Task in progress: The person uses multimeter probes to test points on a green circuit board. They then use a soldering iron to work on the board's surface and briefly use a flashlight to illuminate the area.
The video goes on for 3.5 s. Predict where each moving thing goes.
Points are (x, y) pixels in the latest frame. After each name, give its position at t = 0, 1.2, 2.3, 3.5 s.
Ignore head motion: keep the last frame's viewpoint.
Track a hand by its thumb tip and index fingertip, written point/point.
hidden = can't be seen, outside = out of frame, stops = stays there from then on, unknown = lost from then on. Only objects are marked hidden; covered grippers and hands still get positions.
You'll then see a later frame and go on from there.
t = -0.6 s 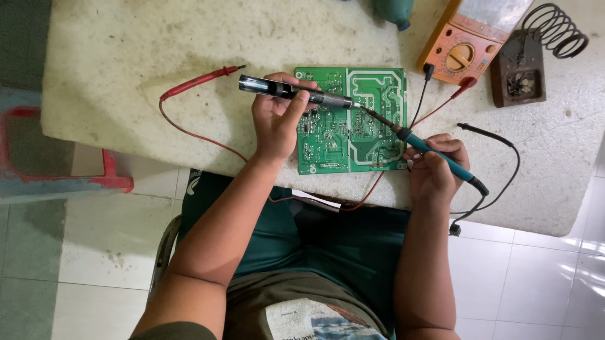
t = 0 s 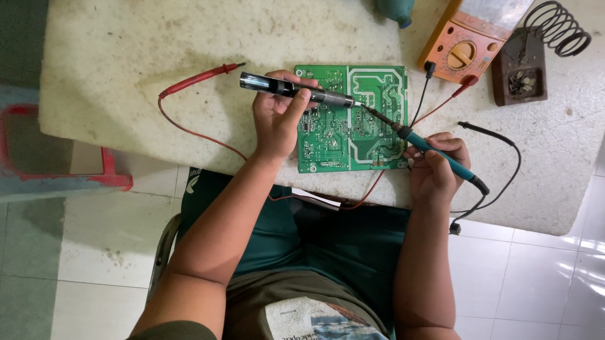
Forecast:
black and silver desoldering pump: (296, 91) (222, 129) (244, 134) (222, 135)
left hand: (309, 91)/(297, 83) (171, 134)/(241, 132) (251, 134)/(264, 149) (226, 133)/(216, 118)
right hand: (428, 152)/(432, 149) (429, 150)/(434, 148) (429, 151)/(434, 148) (443, 154)/(447, 147)

